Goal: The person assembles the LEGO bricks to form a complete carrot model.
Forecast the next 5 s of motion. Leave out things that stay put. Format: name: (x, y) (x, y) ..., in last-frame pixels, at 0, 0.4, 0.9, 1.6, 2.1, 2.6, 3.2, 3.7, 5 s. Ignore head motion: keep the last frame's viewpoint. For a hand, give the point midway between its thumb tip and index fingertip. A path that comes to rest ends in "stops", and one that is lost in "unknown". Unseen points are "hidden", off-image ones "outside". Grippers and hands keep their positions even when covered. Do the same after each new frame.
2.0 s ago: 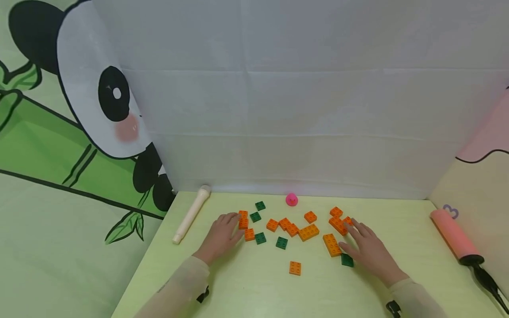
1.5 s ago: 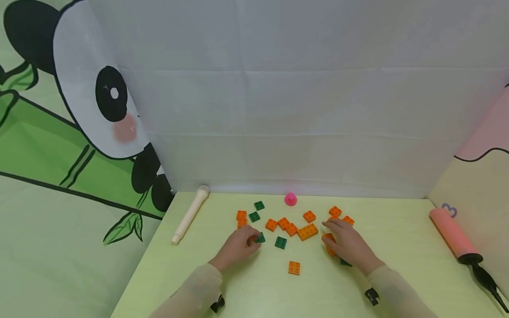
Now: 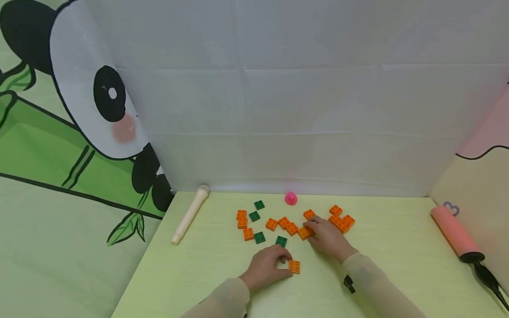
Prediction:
long light-orange brick: (306, 231) (307, 234) (306, 237) (308, 245) (302, 255) (298, 262) stops
right hand: (298, 231) (299, 233) (297, 238) (299, 245) (294, 254) (289, 262) stops

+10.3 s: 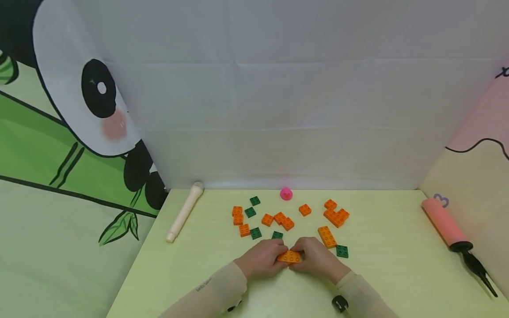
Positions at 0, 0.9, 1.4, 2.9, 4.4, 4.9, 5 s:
right hand: (281, 260) (281, 260) (281, 260) (287, 251) (316, 233) (309, 233) (307, 235)

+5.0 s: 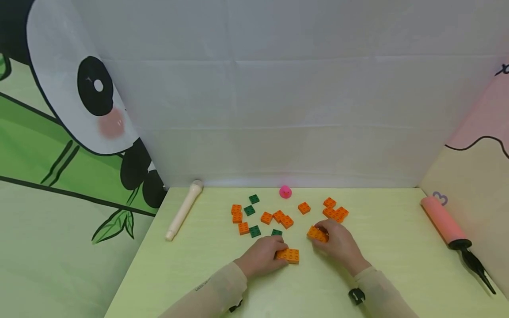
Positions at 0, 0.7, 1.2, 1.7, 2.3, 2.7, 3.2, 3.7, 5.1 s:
long light-orange brick: (318, 235) (306, 248) (302, 252) stops
right hand: (306, 234) (292, 248) (288, 251) (285, 254) stops

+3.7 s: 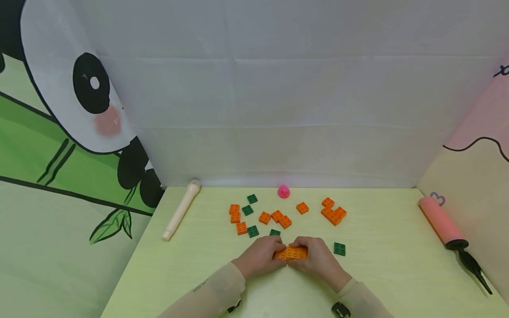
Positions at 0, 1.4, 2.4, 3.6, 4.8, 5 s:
long deep-orange brick: (331, 216) (331, 216) (331, 216) (320, 220) (288, 220) (283, 224)
left hand: (279, 256) (275, 255) (320, 215) (313, 218) (281, 221) (276, 226)

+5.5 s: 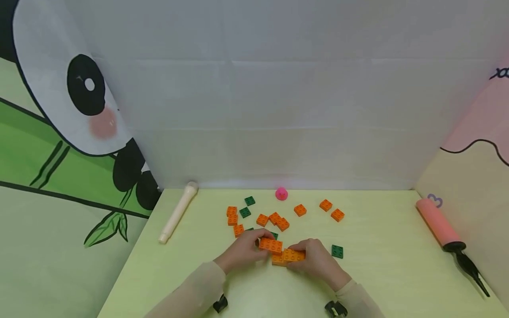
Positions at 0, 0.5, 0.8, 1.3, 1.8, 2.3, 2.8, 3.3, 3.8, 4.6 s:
long light-orange brick: (294, 255) (295, 255) (295, 255) (295, 254) (295, 255) (295, 251) (296, 246) stops
left hand: (265, 245) (268, 252) (271, 253) (274, 253) (273, 253) (273, 249) (273, 243) (274, 243) (272, 243) (236, 228)
right hand: (280, 257) (280, 258) (280, 258) (279, 257) (279, 258) (279, 254) (280, 248) stops

